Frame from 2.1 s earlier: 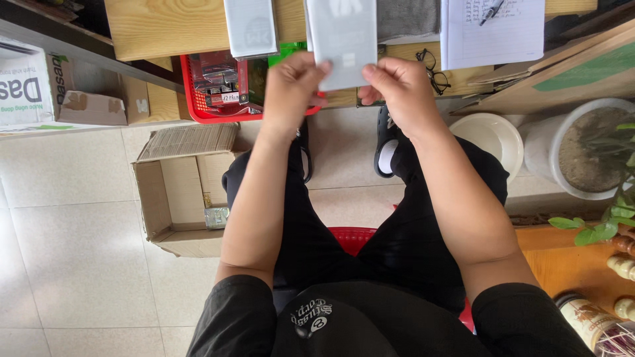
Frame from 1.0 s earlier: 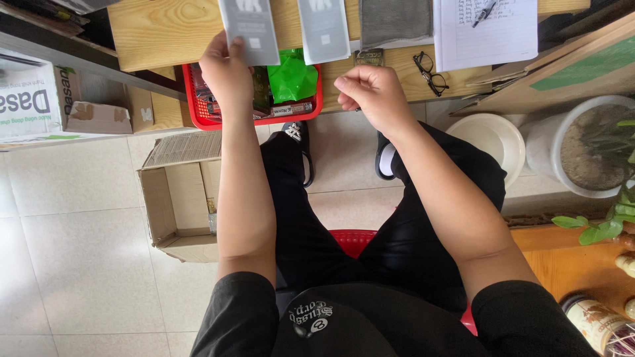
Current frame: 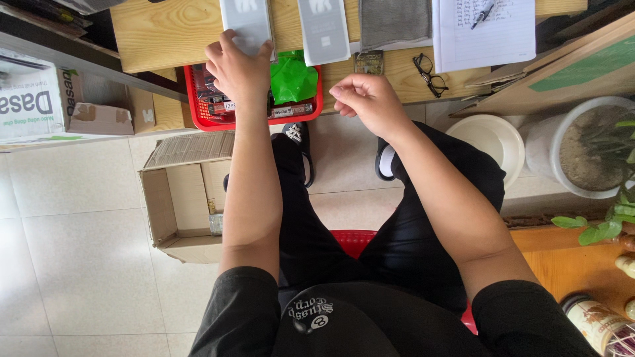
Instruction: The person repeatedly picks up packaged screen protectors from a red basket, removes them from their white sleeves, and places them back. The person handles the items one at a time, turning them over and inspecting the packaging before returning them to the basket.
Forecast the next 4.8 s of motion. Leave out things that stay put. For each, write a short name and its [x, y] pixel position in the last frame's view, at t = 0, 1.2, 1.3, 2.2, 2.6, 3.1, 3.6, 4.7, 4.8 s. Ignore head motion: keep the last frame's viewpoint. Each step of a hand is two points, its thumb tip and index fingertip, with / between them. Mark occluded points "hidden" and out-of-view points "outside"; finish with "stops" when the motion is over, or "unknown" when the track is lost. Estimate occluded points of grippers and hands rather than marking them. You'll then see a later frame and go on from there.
white translucent sleeve: [323, 21] [323, 20] [323, 19] [346, 32] [314, 84] [324, 84] [327, 84] [390, 158] [391, 159]
black glass screen protector with gorilla print: hidden hidden hidden hidden hidden hidden [325, 57] [441, 60] [460, 49]
left hand: [271, 49]/[233, 39] [324, 61]/[332, 69] [324, 61]/[332, 69] [328, 78]/[332, 87] [276, 68]/[353, 56] [290, 71]/[358, 62] [293, 74]/[354, 61] [369, 123]/[424, 125] [373, 126]/[428, 129]
right hand: [334, 95]/[332, 99] [360, 75]/[357, 80] [360, 77]/[358, 80] [354, 75]/[353, 87] [333, 133]/[332, 146] [327, 132]/[321, 130] [335, 124]/[325, 118] [518, 19]/[444, 1] [537, 11]/outside

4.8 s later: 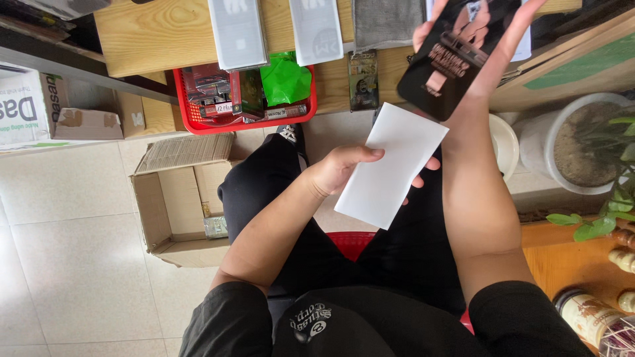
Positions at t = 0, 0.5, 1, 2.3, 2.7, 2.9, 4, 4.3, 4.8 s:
white translucent sleeve: [390, 165] [371, 138] [360, 131] [310, 107] [288, 98] [295, 101] [291, 98] [307, 104] [333, 120]
black glass screen protector with gorilla print: [458, 50] [376, 110] [361, 126] [316, 101] [286, 87] [297, 91] [288, 88] [311, 99] [342, 120]
left hand: [371, 130]/[426, 132] [340, 107]/[404, 109] [331, 101]/[391, 99] [281, 77]/[330, 65] [245, 68]/[301, 52] [258, 69]/[310, 57] [249, 64]/[301, 52] [277, 71]/[325, 65] [318, 88]/[371, 106]
right hand: [538, 11]/outside [428, 58]/[378, 41] [399, 76]/[366, 63] [334, 159]/[306, 115] [318, 197]/[285, 161] [331, 175]/[303, 129] [314, 203]/[280, 165] [324, 175]/[293, 137] [372, 113]/[360, 51]

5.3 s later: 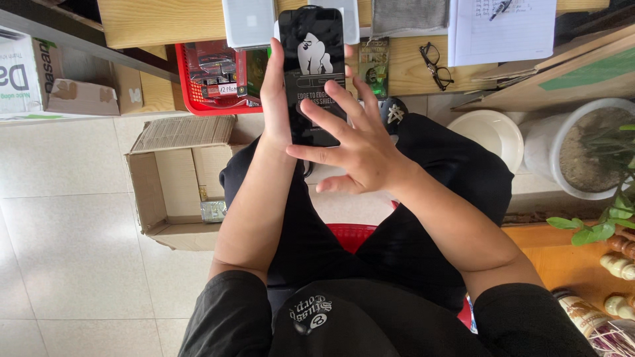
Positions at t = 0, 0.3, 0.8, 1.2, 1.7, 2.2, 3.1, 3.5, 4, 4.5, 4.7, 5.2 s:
white translucent sleeve: [311, 84] [332, 95] [355, 111] [355, 111] [346, 101] [350, 101] [285, 71] [296, 76] [289, 76] [295, 76] [300, 79] [307, 82]
black glass screen protector with gorilla print: [315, 77] [337, 90] [364, 113] [363, 111] [350, 98] [353, 96] [280, 62] [295, 63] [284, 60] [292, 61] [300, 65] [319, 72]
left hand: [273, 46]/[341, 43] [300, 57]/[358, 50] [348, 78]/[384, 79] [350, 78]/[384, 71] [322, 66]/[371, 68] [320, 62]/[381, 76] [237, 39]/[278, 9] [246, 42]/[260, 8] [229, 41]/[256, 8] [239, 44]/[260, 11] [245, 44]/[266, 14] [289, 47]/[295, 15]
right hand: [322, 194]/[287, 154] [337, 164]/[306, 122] [382, 119]/[363, 62] [369, 124]/[358, 59] [384, 93]/[382, 31] [405, 84]/[384, 26] [377, 144]/[326, 119] [332, 176]/[306, 128] [358, 144]/[339, 90] [351, 158]/[332, 103] [343, 172]/[320, 122] [350, 177]/[315, 138]

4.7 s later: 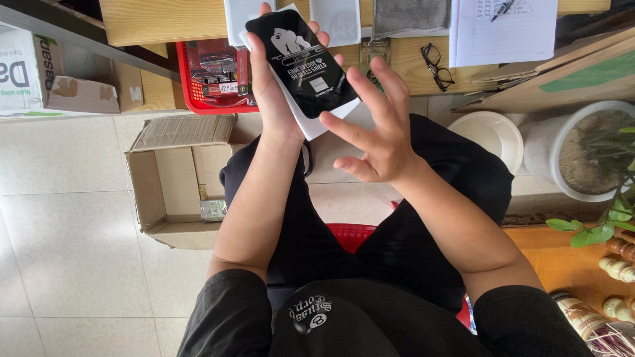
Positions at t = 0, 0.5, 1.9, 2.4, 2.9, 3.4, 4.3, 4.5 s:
white translucent sleeve: [302, 78] [309, 82] [320, 87] [346, 110] [318, 80] [353, 112] [369, 76] [353, 75]
black glass screen protector with gorilla print: [302, 64] [321, 72] [326, 85] [350, 110] [323, 76] [361, 113] [384, 70] [397, 90]
left hand: [247, 42]/[268, 13] [291, 46]/[297, 14] [296, 52]/[334, 22] [333, 74]/[377, 59] [284, 47]/[324, 15] [350, 82]/[381, 90] [379, 97]/[377, 49] [347, 78]/[353, 36]
right hand: [344, 172]/[321, 122] [351, 177]/[316, 138] [331, 166]/[305, 125] [391, 106]/[381, 43] [320, 187]/[288, 146] [381, 122]/[366, 64] [387, 78]/[395, 25] [443, 50]/[422, 13]

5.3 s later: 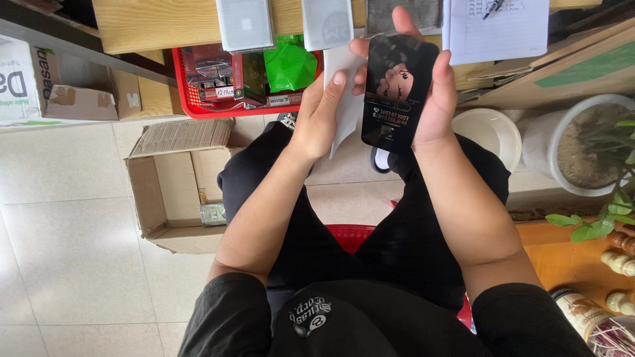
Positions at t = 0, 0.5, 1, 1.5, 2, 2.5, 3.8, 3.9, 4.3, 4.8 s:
white translucent sleeve: [344, 96] [344, 98] [345, 99] [345, 99] [340, 88] [371, 74] [349, 106] [349, 105] [349, 104] [344, 101]
black glass screen protector with gorilla print: [397, 94] [393, 94] [395, 96] [395, 96] [392, 97] [387, 64] [357, 94] [357, 93] [355, 89] [348, 84]
left hand: [342, 78]/[358, 90] [342, 78]/[357, 90] [344, 78]/[363, 90] [344, 76]/[363, 93] [329, 75]/[353, 43] [376, 101]/[377, 54] [322, 85]/[383, 95] [323, 85]/[381, 94] [320, 78]/[380, 86] [316, 69]/[382, 76]
right hand: [446, 59]/[397, 16] [439, 55]/[391, 19] [442, 53]/[389, 22] [444, 48]/[389, 21] [435, 63]/[389, 26] [390, 69]/[399, 22] [397, 80]/[379, 66] [396, 81]/[380, 68] [393, 74]/[373, 57] [394, 66]/[383, 34]

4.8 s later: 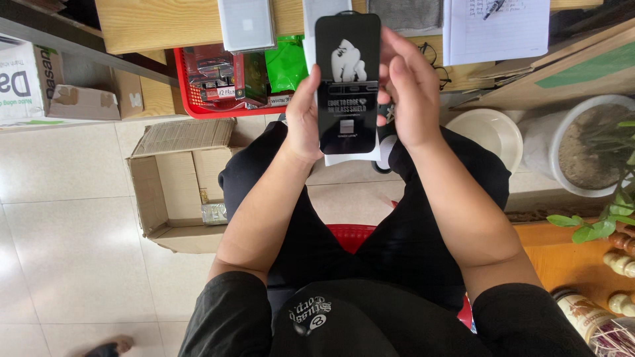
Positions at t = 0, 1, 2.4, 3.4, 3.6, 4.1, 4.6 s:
white translucent sleeve: [344, 101] [324, 89] [347, 114] [365, 81] [347, 84] [342, 70] [329, 63]
black glass screen protector with gorilla print: [348, 84] [329, 72] [357, 104] [380, 91] [412, 77] [434, 71] [459, 37]
left hand: [316, 70]/[382, 77] [292, 53]/[343, 50] [343, 81]/[379, 114] [361, 94]/[377, 55] [330, 75]/[342, 90] [342, 78]/[341, 76] [336, 75]/[342, 71]
right hand: [394, 66]/[384, 34] [336, 167]/[301, 127] [381, 114]/[359, 55] [392, 68]/[404, 14] [453, 47]/[440, 10] [489, 45]/[439, 14] [545, 25]/outside

